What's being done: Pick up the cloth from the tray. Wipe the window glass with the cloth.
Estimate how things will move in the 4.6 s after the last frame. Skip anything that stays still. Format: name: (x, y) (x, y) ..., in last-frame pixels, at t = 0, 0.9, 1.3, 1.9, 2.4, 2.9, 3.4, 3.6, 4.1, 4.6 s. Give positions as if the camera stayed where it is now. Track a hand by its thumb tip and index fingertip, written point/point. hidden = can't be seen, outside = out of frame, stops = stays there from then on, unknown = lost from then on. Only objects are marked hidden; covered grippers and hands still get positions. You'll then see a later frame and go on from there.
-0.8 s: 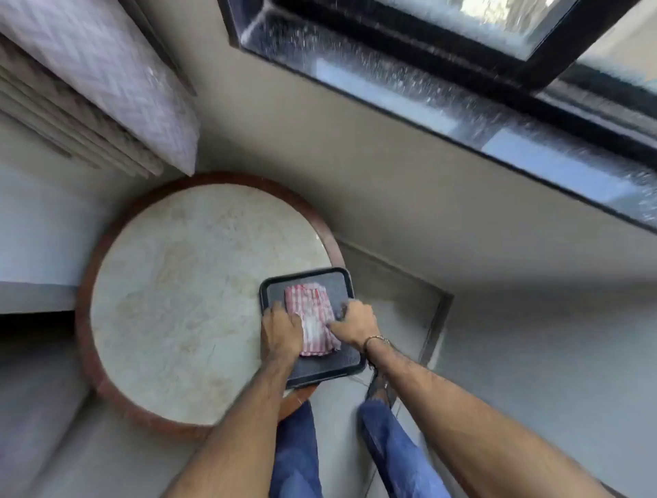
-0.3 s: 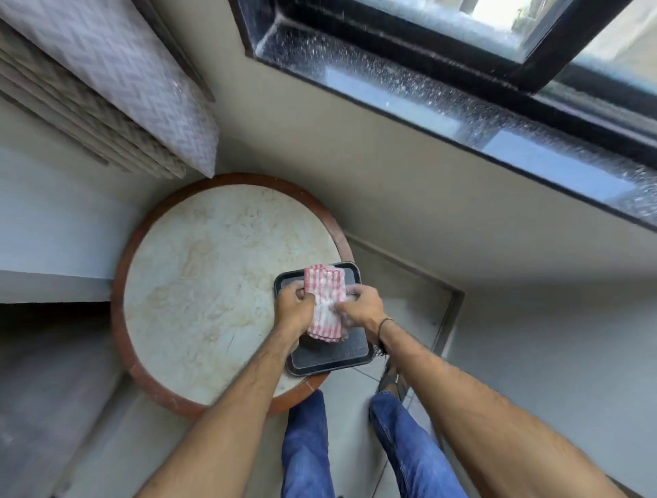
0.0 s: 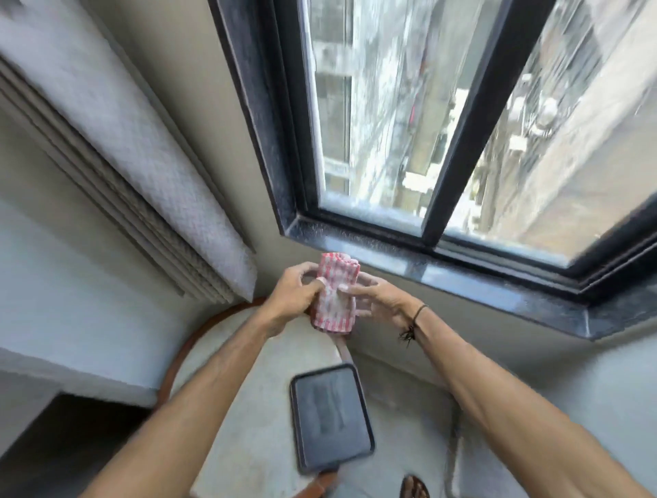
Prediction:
red and white checkered cloth: (336, 293) outside outside outside outside outside outside outside outside outside
left hand: (322, 282)/(330, 275) outside outside outside outside outside outside outside unknown
right hand: (338, 291)/(334, 277) outside outside outside outside outside outside outside outside outside

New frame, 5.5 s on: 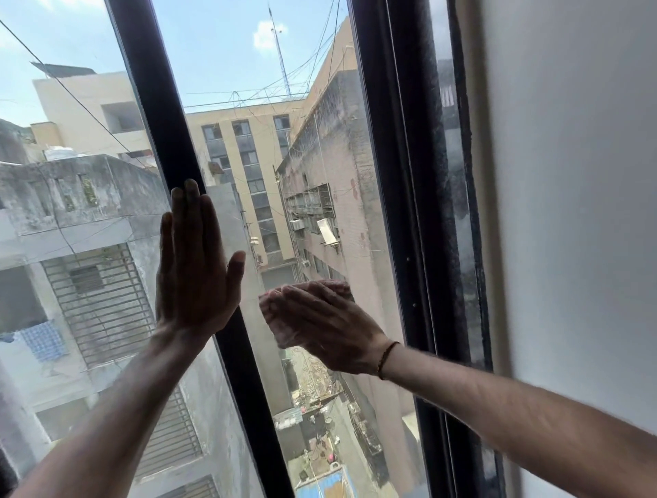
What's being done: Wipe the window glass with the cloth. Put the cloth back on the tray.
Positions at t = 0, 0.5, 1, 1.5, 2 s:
red and white checkered cloth: (303, 311) (311, 323) (296, 267) (333, 466) outside
left hand: (241, 248)/(199, 195) (241, 250)/(200, 197) (243, 249)/(202, 196) (286, 474)/(294, 466) outside
right hand: (312, 326)/(294, 290) (308, 337)/(289, 310) (291, 289)/(276, 262) (330, 432)/(312, 451) outside

